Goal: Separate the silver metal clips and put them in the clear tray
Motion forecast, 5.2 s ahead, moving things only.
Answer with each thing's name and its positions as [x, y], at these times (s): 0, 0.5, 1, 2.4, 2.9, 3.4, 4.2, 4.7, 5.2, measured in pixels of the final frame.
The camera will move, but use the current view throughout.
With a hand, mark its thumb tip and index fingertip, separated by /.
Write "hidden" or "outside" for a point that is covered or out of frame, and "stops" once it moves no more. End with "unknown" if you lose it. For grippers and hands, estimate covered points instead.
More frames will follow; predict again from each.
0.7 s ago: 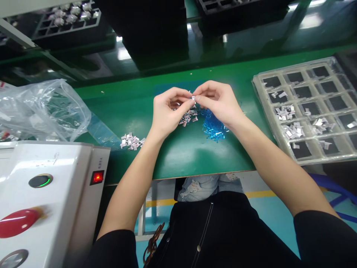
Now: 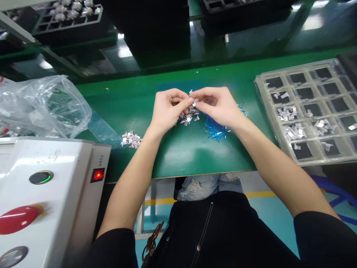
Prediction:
small silver metal clip: [194, 103] [193, 101] [194, 93] [195, 94] [194, 94] [193, 94] [194, 94] [193, 96] [194, 99]
left hand: [203, 99]/[190, 103] [198, 99]/[191, 101] [196, 93]/[195, 93] [204, 97]/[193, 100] [200, 94]/[192, 99] [200, 94]/[190, 99] [199, 96]/[190, 96] [199, 96]/[190, 99] [190, 101]/[194, 101]
right hand: [191, 105]/[189, 101] [192, 104]/[189, 98] [192, 95]/[194, 92] [198, 97]/[190, 98] [197, 96]/[189, 99] [196, 97]/[189, 100] [198, 95]/[191, 98] [196, 97]/[189, 101] [199, 101]/[193, 105]

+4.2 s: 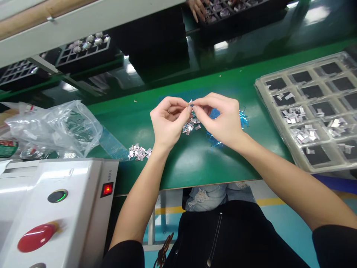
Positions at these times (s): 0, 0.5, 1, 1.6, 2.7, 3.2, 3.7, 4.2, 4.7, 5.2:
small silver metal clip: [191, 106] [191, 108] [193, 110] [193, 111] [194, 114] [194, 114] [195, 114] [195, 113] [197, 110] [321, 47]
left hand: [196, 108]/[188, 108] [196, 108]/[189, 110] [189, 112]/[192, 113] [189, 113]/[192, 113] [189, 117]/[191, 117] [188, 116]/[191, 117] [190, 116]/[192, 118] [189, 116]/[192, 117] [187, 115]/[190, 115] [191, 116]/[194, 117]
right hand: [196, 106]/[189, 110] [194, 108]/[188, 112] [197, 111]/[192, 115] [196, 113]/[192, 116] [197, 116]/[193, 118] [196, 116]/[192, 118] [197, 114]/[193, 118] [199, 114]/[193, 116] [201, 111]/[196, 112] [274, 30]/[262, 28]

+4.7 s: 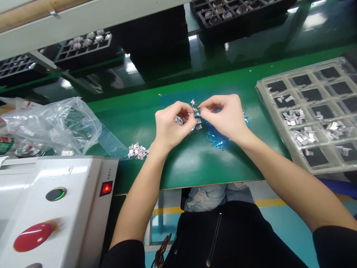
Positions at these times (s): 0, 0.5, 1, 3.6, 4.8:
small silver metal clip: [199, 110] [322, 51] hidden hidden hidden
left hand: [189, 114]/[193, 115] [193, 116]/[196, 117] [213, 116]/[217, 117] [198, 118]/[198, 114] [200, 101]/[198, 102]
right hand: [203, 111]/[198, 112] [278, 34]/[265, 32] [223, 74]/[219, 76] [221, 79]/[214, 84] [199, 109]/[199, 105]

